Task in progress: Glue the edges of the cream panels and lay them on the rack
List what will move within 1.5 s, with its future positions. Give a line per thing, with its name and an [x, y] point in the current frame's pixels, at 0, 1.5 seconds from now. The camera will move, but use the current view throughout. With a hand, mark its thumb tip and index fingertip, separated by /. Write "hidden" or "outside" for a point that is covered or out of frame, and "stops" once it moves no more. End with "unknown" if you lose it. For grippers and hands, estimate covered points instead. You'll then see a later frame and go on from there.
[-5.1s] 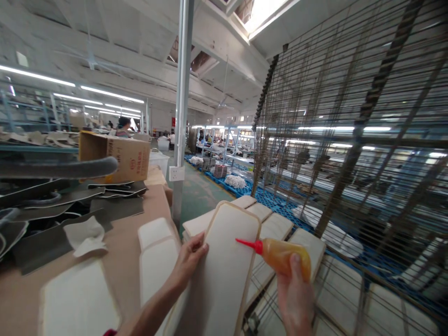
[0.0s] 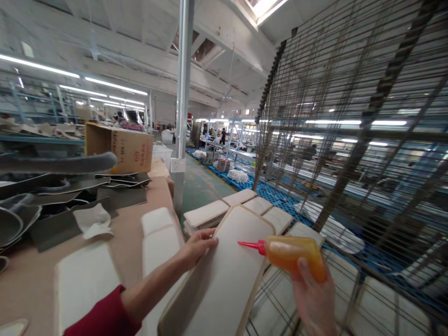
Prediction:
glue squeeze bottle with red nozzle: [292, 255] [319, 331]
cream rounded panel: [223, 275] [243, 302]
left hand: [221, 242]/[227, 234] [243, 259]/[239, 246]
right hand: [301, 254]/[307, 244] [340, 335]/[334, 315]

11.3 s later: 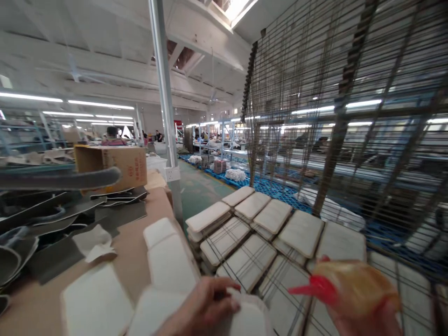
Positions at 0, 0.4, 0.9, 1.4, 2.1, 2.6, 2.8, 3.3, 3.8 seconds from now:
glue squeeze bottle with red nozzle: hidden [284, 238] [281, 245] [298, 254] [299, 255] [305, 256] [307, 258] [307, 256] [304, 260]
cream rounded panel: [199, 319] [175, 277] [181, 294] [190, 304] [185, 304] [180, 296] [178, 294] [186, 298] [182, 306]
left hand: [240, 303]/[240, 309] [211, 265]/[206, 273] [217, 295]/[225, 291] [231, 309]/[241, 305] [224, 297]/[233, 296] [219, 274]/[223, 276] [218, 269]/[221, 270] [216, 258]/[214, 262] [216, 256]/[212, 261]

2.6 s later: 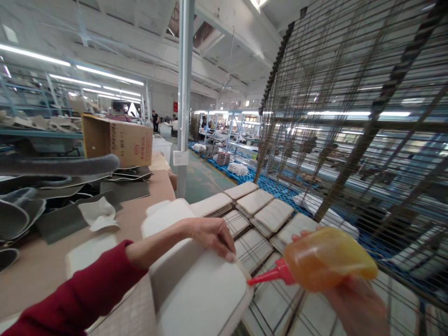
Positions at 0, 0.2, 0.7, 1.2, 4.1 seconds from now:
glue squeeze bottle with red nozzle: [324, 260] [325, 263] [324, 260] [320, 264] [312, 260]
left hand: [236, 265]/[234, 266] [234, 260]/[232, 260] [230, 248]/[224, 251] [229, 247]/[222, 249] [206, 220]/[202, 227]
right hand: [346, 267]/[316, 234] [344, 269]/[323, 236] [338, 267]/[334, 241] [321, 272]/[320, 246] [320, 265]/[318, 243]

